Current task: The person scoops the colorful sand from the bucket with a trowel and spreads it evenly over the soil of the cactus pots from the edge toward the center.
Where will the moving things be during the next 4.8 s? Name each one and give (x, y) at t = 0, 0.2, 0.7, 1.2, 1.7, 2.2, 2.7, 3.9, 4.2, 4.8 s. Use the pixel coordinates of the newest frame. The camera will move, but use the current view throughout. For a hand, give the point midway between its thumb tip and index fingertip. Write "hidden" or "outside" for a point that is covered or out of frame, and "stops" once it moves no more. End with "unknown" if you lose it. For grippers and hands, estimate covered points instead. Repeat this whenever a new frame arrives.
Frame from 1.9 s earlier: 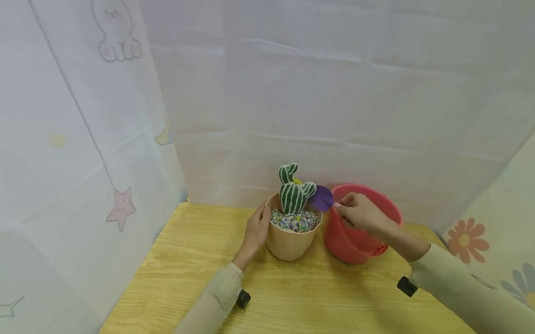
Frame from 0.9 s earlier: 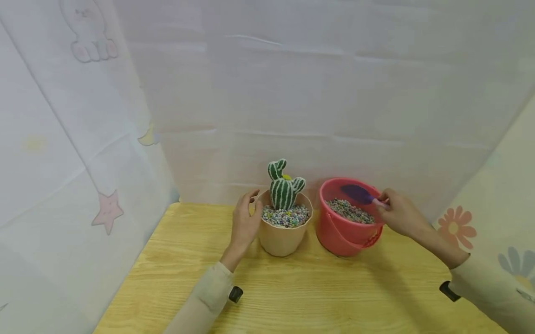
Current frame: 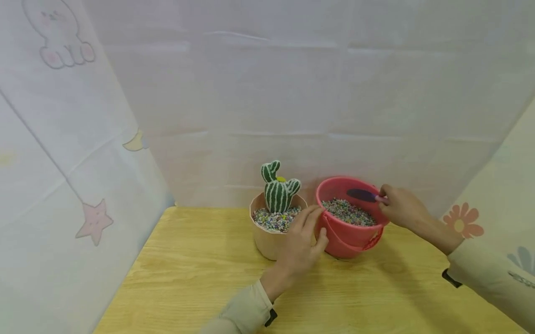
purple trowel with pink handle: (369, 197) (369, 195) (368, 195) (366, 198) (360, 201) (353, 205) (347, 207) (348, 211) (353, 211) (360, 208)
left hand: (317, 218) (320, 214) (327, 211) (321, 205) (318, 204) (318, 204) (317, 205) (318, 206) (318, 207) (321, 215)
right hand: (372, 201) (372, 200) (371, 200) (369, 202) (364, 204) (356, 209) (350, 212) (353, 212) (359, 210) (366, 209)

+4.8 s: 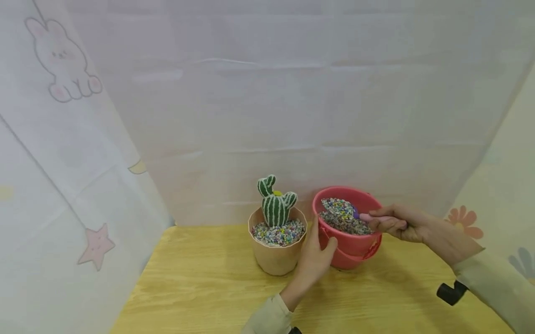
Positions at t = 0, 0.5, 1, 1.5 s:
left hand: (318, 223) (315, 236) (277, 233) (250, 230)
right hand: (360, 214) (358, 213) (359, 212) (349, 210)

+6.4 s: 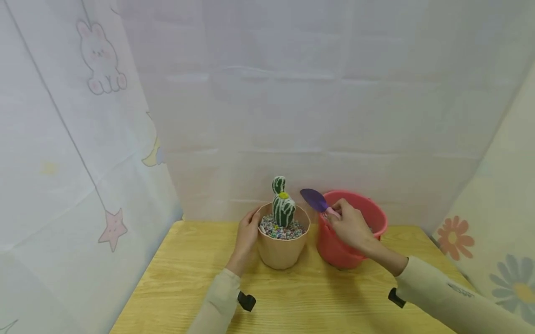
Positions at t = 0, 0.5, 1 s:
purple trowel with pink handle: (320, 203) (358, 208) (353, 217)
left hand: (252, 210) (237, 222) (225, 231)
right hand: (322, 212) (359, 216) (355, 223)

